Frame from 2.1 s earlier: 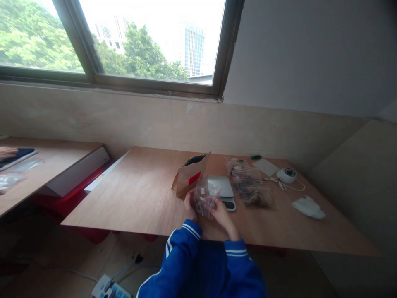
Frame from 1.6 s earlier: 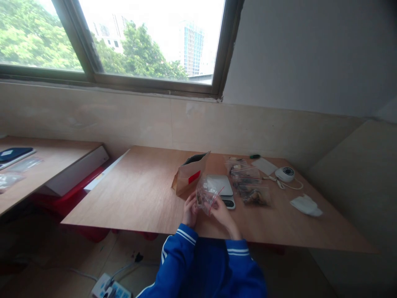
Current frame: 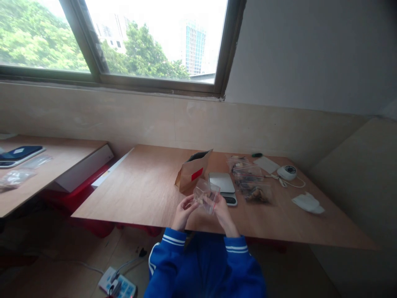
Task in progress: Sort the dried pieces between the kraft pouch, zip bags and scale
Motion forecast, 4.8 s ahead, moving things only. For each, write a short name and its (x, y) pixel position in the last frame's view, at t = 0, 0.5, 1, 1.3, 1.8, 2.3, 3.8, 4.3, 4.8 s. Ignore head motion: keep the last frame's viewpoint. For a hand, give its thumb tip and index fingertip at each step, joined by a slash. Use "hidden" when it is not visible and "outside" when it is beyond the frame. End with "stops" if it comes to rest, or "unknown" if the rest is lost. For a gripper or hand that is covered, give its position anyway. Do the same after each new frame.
clear zip bag with red seal: (205, 198) (203, 199) (194, 197) (192, 197) (188, 198) hidden (203, 198) stops
bunch of tan dried pieces: (202, 199) (206, 199) (217, 192) (219, 159) hidden hidden hidden hidden hidden
left hand: (197, 204)/(195, 196) (197, 205)/(194, 200) (191, 204)/(187, 204) (189, 206)/(186, 206) (186, 207)/(184, 207) unknown
right hand: (204, 198)/(206, 192) (206, 197)/(207, 193) (216, 192)/(218, 188) (217, 161)/(220, 157) (198, 156)/(195, 152) (199, 155)/(196, 155) (195, 205)/(192, 196) (195, 204)/(194, 199) (195, 202)/(194, 200)

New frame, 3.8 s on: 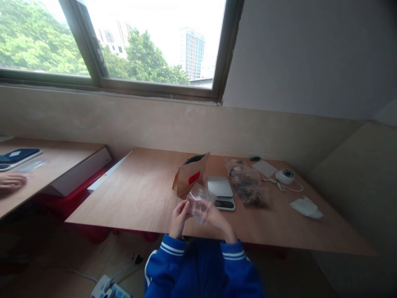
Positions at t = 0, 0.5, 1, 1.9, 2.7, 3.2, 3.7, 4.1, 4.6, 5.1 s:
clear zip bag with red seal: (200, 203) (201, 203) (201, 205) (182, 203) (184, 206) (199, 205) (189, 221) (157, 205) (159, 193) (157, 195)
left hand: (190, 203)/(191, 202) (189, 203)/(193, 202) (191, 205)/(192, 204) (168, 203)/(167, 203) (172, 206)/(171, 206) (184, 209)/(185, 206) (179, 200)/(183, 203) (151, 187)/(153, 188) (168, 196)/(164, 188) (183, 201)/(184, 199)
right hand: (193, 210)/(190, 200) (193, 209)/(191, 204) (192, 206)/(191, 205) (206, 164)/(206, 163) (210, 167)/(207, 166) (208, 195)/(212, 190) (191, 214)/(190, 206) (243, 190)/(240, 188) (261, 190)/(259, 186) (261, 193)/(262, 196)

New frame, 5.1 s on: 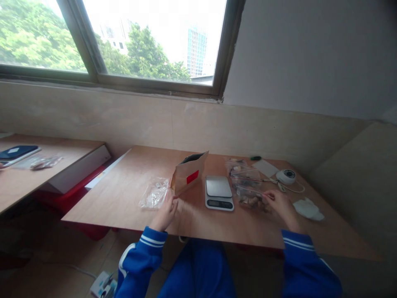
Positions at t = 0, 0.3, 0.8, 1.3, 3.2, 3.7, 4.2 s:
clear zip bag with red seal: (253, 199) (221, 203) (191, 205) (187, 216) (204, 197) (205, 202) (203, 200)
left hand: (180, 200)/(182, 198) (211, 206)/(215, 209) (195, 201)/(194, 204) (195, 206)/(192, 216) (195, 193)/(197, 189) unknown
right hand: (261, 193)/(262, 196) (226, 196)/(226, 200) (197, 208)/(195, 210) (193, 212)/(194, 215) unknown

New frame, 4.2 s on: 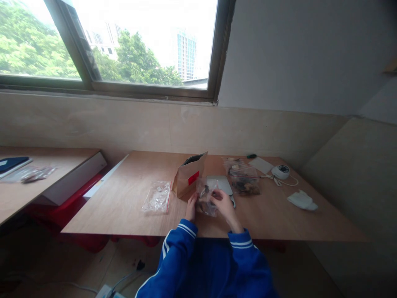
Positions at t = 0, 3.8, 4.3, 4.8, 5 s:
right hand: (208, 195)/(211, 191) (214, 190)/(214, 184) (195, 155)/(194, 150) (222, 184)/(218, 182) (213, 196)/(211, 195)

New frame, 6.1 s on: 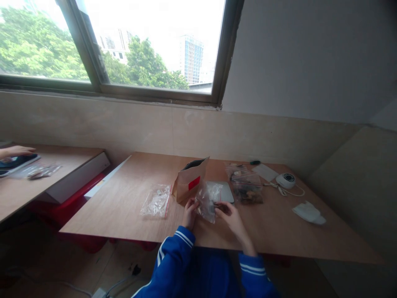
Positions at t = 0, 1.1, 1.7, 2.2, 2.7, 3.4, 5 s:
clear zip bag with red seal: (208, 203) (209, 202) (209, 204) (209, 203) (209, 208) (208, 219) (206, 213)
right hand: (216, 209)/(217, 204) (194, 162)/(192, 160) (195, 164)/(195, 163) (219, 180)/(213, 177) (210, 207)/(210, 205) (196, 212)/(201, 205) (202, 172)/(200, 162)

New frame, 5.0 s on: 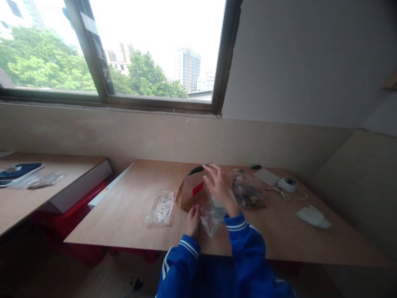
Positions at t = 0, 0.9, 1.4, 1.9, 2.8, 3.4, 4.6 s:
clear zip bag with red seal: (212, 219) (219, 209) (212, 213) (201, 215) (165, 205) stops
zip bag of dark dried pieces: (252, 199) (252, 199) (252, 199) (252, 199) (251, 200) (250, 209) (199, 230)
left hand: (200, 205)/(201, 211) (202, 206)/(205, 208) (203, 211)/(205, 213) (190, 210)/(190, 217) (144, 210)/(140, 209) (151, 209)/(152, 209) (198, 217)/(194, 223)
right hand: (206, 177)/(204, 168) (224, 219)/(229, 210) (218, 223)/(220, 215) (232, 215)/(230, 211) (250, 204)/(256, 198) (254, 216)/(253, 214) (209, 229)/(203, 225)

